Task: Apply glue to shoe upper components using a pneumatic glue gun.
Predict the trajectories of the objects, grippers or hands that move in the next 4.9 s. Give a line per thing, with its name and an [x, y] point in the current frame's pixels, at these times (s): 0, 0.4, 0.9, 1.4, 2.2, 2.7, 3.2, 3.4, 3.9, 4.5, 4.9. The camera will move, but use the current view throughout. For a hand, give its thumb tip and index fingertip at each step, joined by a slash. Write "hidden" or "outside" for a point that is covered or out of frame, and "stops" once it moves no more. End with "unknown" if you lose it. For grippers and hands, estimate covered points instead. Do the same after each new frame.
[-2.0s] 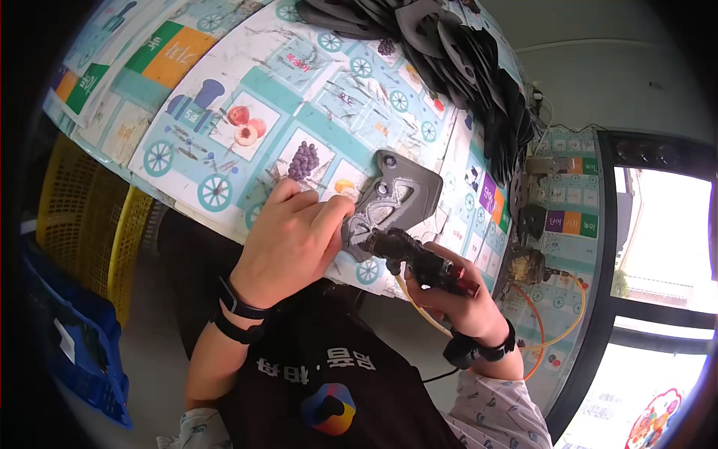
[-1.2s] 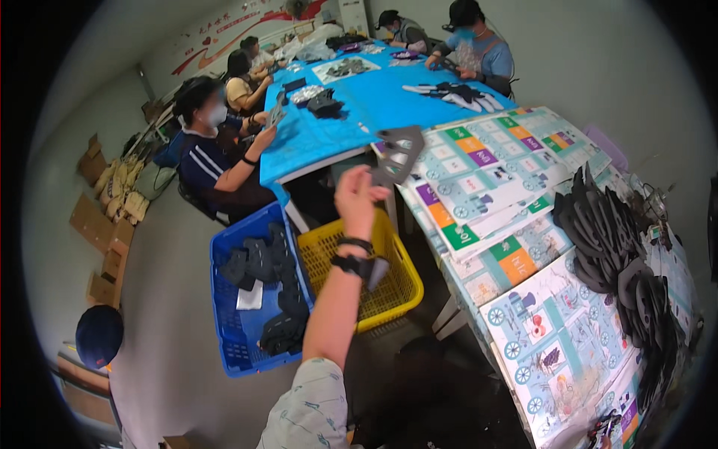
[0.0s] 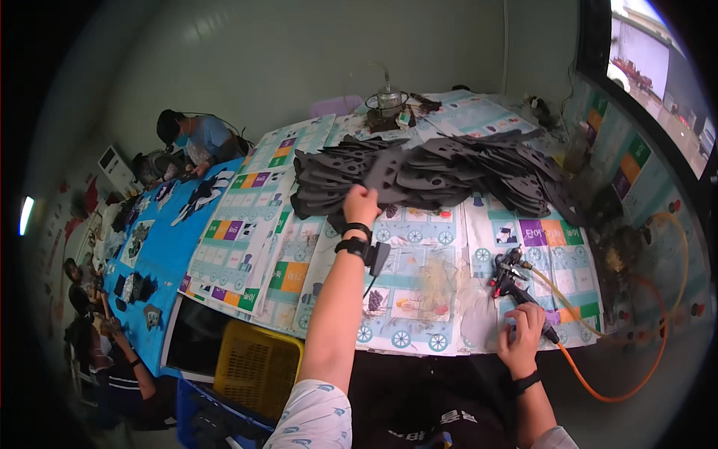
black and red pneumatic glue gun: [516, 290] [516, 290] [516, 290] [524, 264] [470, 313] [468, 318] [473, 308] [477, 303] [487, 289] [495, 273] [487, 272]
gray shoe upper piece with cutouts: [384, 172] [392, 270] [438, 291] stops
left hand: [375, 186]/[369, 194] [392, 235]/[397, 226] [401, 319]/[397, 315] [408, 315]/[402, 299] stops
right hand: [509, 328]/[511, 315] [444, 310]/[453, 278] [463, 298]/[472, 288] [534, 289]/[530, 265] [471, 337]/[466, 314] [469, 342]/[465, 319] [475, 332]/[471, 320] [481, 327]/[476, 316] [492, 316]/[484, 302] [498, 294]/[495, 289] [489, 294]/[486, 287]

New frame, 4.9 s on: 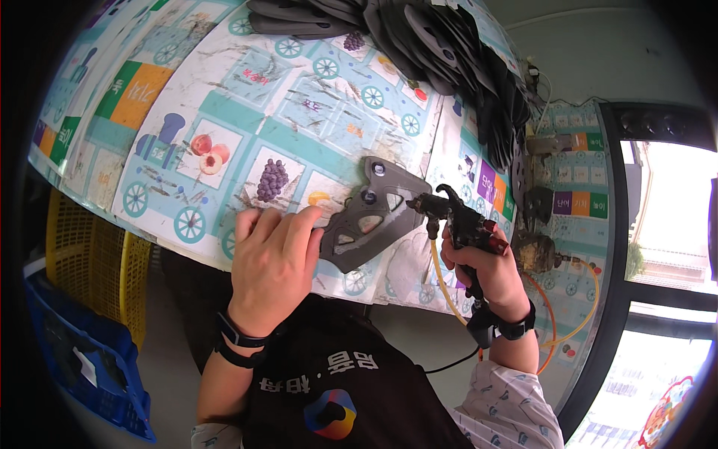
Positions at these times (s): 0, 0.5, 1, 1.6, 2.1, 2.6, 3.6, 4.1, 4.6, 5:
black and red pneumatic glue gun: [466, 223] [453, 225] [452, 240] [437, 243] [429, 256] [427, 261] [471, 238] [457, 225] [458, 231] [452, 237]
gray shoe upper piece with cutouts: [377, 213] [374, 213] [374, 213] [373, 214] [373, 214] [373, 215] [331, 208] hidden hidden hidden
left hand: [316, 234]/[316, 210] [317, 234]/[318, 211] [317, 233]/[319, 210] [316, 235]/[319, 212] [317, 233]/[320, 208] [316, 234]/[319, 211] [250, 226]/[234, 208] unknown
right hand: [453, 253]/[447, 235] [443, 259]/[435, 238] [443, 277]/[434, 252] [427, 282]/[421, 240] [420, 294]/[412, 263] [418, 301]/[412, 263] [460, 246]/[475, 223] [431, 266]/[450, 251] [427, 274]/[441, 260] [431, 283]/[445, 272]

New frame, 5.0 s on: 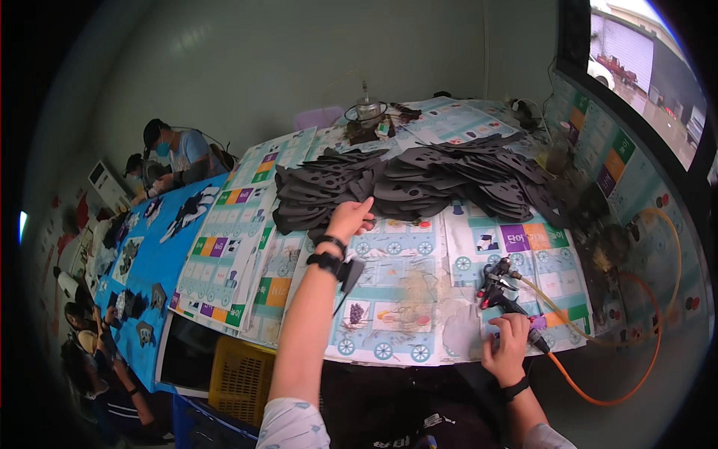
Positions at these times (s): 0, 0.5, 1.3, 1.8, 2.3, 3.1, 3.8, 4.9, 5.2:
black and red pneumatic glue gun: [504, 299] [504, 299] [504, 299] [504, 299] [515, 276] [465, 313] [438, 332] [448, 327] [459, 318]
gray shoe upper piece with cutouts: hidden [350, 170] [449, 309] [412, 302] [418, 301] [414, 304] stops
left hand: [371, 200]/[368, 211] [318, 159]/[312, 160] [340, 264]/[333, 250] [380, 334]/[380, 332] [388, 330]/[387, 320] [382, 329]/[378, 317] stops
right hand: [494, 337]/[496, 324] [488, 342]/[490, 330] [450, 318]/[446, 313] [458, 322]/[464, 301] [521, 301]/[516, 277] [469, 332]/[455, 316] [437, 349]/[435, 340] [446, 345]/[444, 336] [459, 339]/[455, 328]

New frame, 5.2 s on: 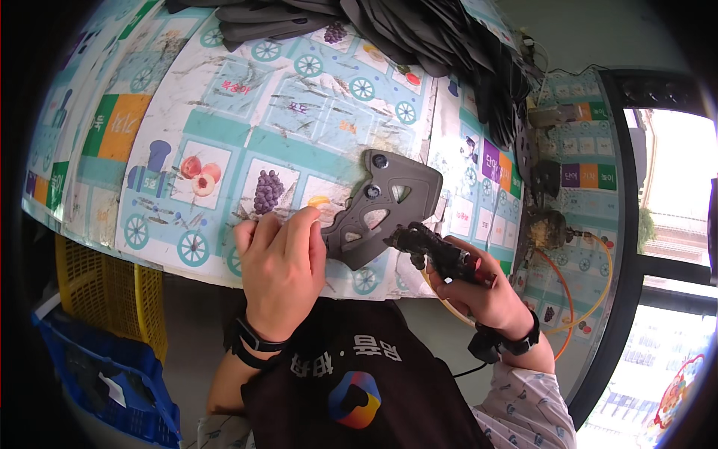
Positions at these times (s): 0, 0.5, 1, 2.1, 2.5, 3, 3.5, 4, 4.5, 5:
black and red pneumatic glue gun: [443, 254] [460, 240] [473, 220] [457, 221] [462, 237] [451, 239] [435, 250] [430, 260] [420, 272] [487, 216]
gray shoe upper piece with cutouts: [385, 207] [384, 207] [384, 208] [382, 207] [383, 208] [382, 209] [383, 207] [383, 207] [383, 204] [307, 171]
left hand: [312, 228]/[315, 211] [310, 228]/[315, 211] [311, 228]/[314, 211] [312, 229]/[316, 213] [312, 228]/[316, 212] [313, 228]/[317, 212] [314, 229]/[317, 213] [315, 229]/[317, 214] [317, 224]/[319, 211] [227, 226]/[217, 198]
right hand: [445, 289]/[434, 265] [457, 273]/[444, 248] [468, 255]/[457, 233] [453, 259]/[439, 226] [456, 271]/[443, 238] [446, 275]/[434, 244] [435, 285]/[425, 254] [430, 295]/[422, 270] [422, 306]/[409, 270] [487, 226]/[497, 199]

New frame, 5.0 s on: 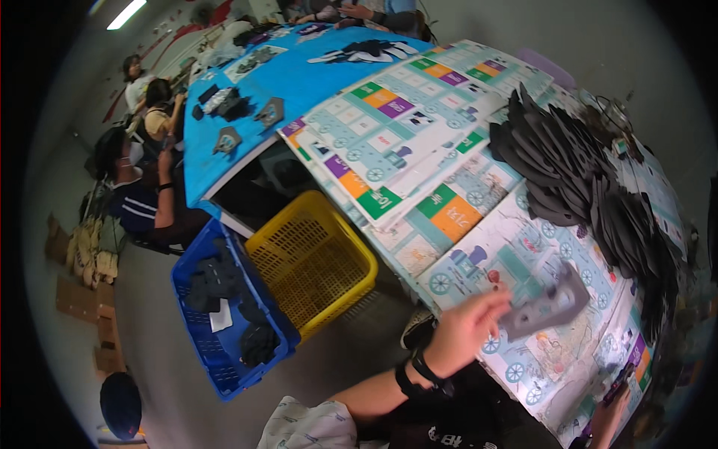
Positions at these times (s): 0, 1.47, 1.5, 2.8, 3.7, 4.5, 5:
black and red pneumatic glue gun: [615, 393] [606, 392] [606, 392] [611, 375] [582, 394] [567, 393] [567, 392]
gray shoe upper piece with cutouts: [547, 306] [350, 104] [350, 104] [350, 104] hidden hidden hidden
gray shoe upper piece with cutouts: hidden [587, 186] [587, 186] [564, 343] [570, 343] stops
left hand: [503, 311]/[506, 295] [582, 204]/[564, 211] [584, 206]/[567, 213] [522, 341]/[517, 339] [530, 344]/[521, 345] stops
right hand: [611, 401]/[628, 379] [573, 411]/[585, 402] [573, 410]/[585, 402] [595, 378]/[616, 362] [579, 419]/[583, 379] [557, 411]/[562, 387] [559, 409]/[563, 386]

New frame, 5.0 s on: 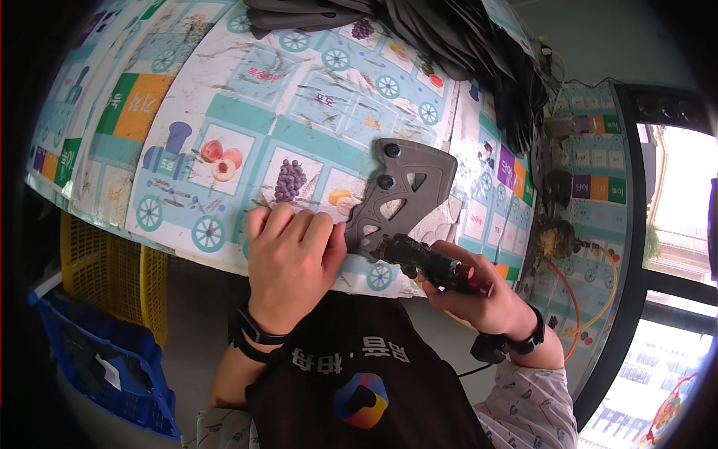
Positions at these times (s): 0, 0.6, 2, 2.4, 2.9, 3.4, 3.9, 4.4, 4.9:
black and red pneumatic glue gun: [434, 264] [454, 253] [482, 205] [477, 201] [466, 202] [471, 225] [461, 224] [447, 236] [457, 255]
right hand: [433, 298]/[422, 262] [450, 288]/[442, 251] [476, 239]/[468, 214] [468, 236]/[462, 212] [458, 239]/[453, 215] [464, 260]/[454, 222] [454, 262]/[446, 218] [441, 274]/[433, 245] [450, 291]/[446, 243]

